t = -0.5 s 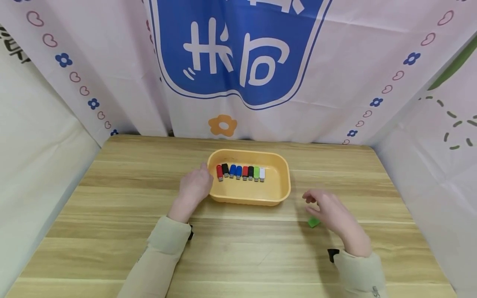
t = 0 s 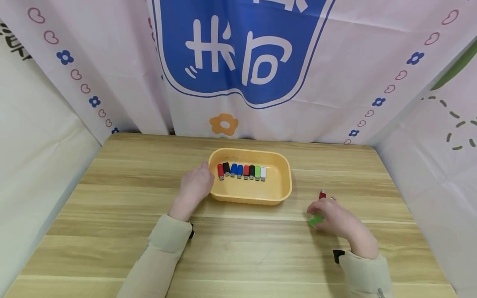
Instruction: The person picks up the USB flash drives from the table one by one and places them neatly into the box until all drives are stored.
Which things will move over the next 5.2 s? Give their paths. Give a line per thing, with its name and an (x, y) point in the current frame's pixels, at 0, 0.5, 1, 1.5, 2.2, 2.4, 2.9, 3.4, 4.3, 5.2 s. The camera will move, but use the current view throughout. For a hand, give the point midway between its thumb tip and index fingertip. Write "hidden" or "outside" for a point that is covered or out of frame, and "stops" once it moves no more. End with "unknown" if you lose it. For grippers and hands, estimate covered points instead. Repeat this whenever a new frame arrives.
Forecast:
green USB flash drive: (316, 220) (314, 219) (309, 220) (308, 200) (296, 185) (293, 180) (282, 172) (275, 173) (270, 174) (270, 175)
right hand: (303, 220) (304, 221) (302, 221) (298, 199) (286, 184) (283, 182) (273, 173) (265, 174) (262, 173) (261, 172)

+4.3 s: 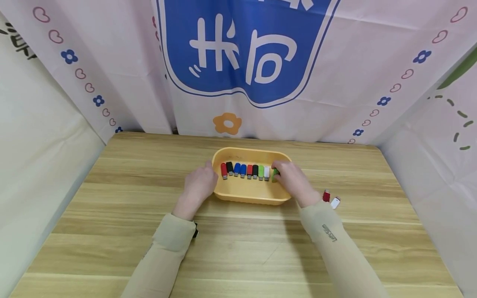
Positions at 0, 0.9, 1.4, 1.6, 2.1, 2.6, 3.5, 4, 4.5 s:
right hand: (266, 173) (264, 172) (266, 173) (266, 175) (267, 175) (268, 176) (265, 171) (270, 171) (289, 173)

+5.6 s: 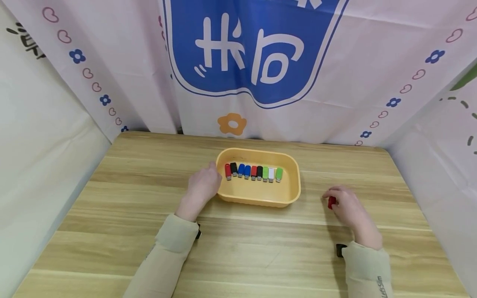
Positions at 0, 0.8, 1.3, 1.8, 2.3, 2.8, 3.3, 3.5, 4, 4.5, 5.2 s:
dark red USB flash drive: (332, 202) (325, 205) (323, 199) (324, 188) (318, 184) (310, 184) (302, 184) (299, 182) (288, 186) (286, 188) (284, 190)
right hand: (321, 201) (317, 207) (316, 202) (314, 187) (307, 184) (301, 183) (292, 183) (289, 182) (278, 186) stops

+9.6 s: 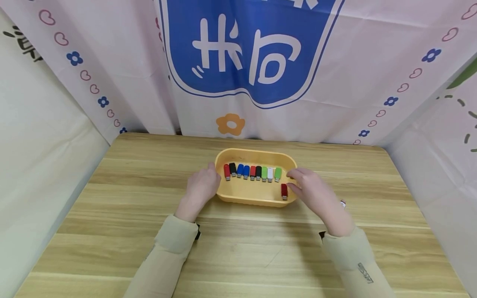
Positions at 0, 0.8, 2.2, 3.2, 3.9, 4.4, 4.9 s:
white and red USB flash drive: (343, 204) (343, 204) (339, 207) (335, 207) (328, 199) (309, 188) (294, 188)
right hand: (280, 182) (326, 192) (326, 210) (323, 209) (316, 200) (298, 188) (285, 189)

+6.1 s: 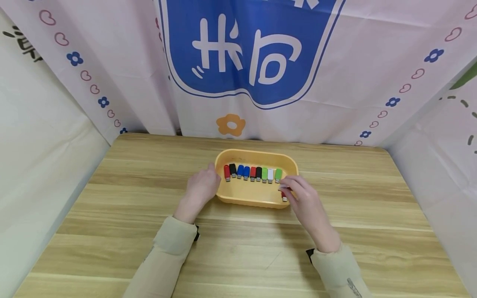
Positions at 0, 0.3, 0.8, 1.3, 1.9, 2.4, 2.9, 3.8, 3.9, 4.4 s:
right hand: (273, 188) (268, 188) (267, 190) (266, 189) (271, 188) (268, 189) (267, 189) (268, 186) (269, 183) (282, 173)

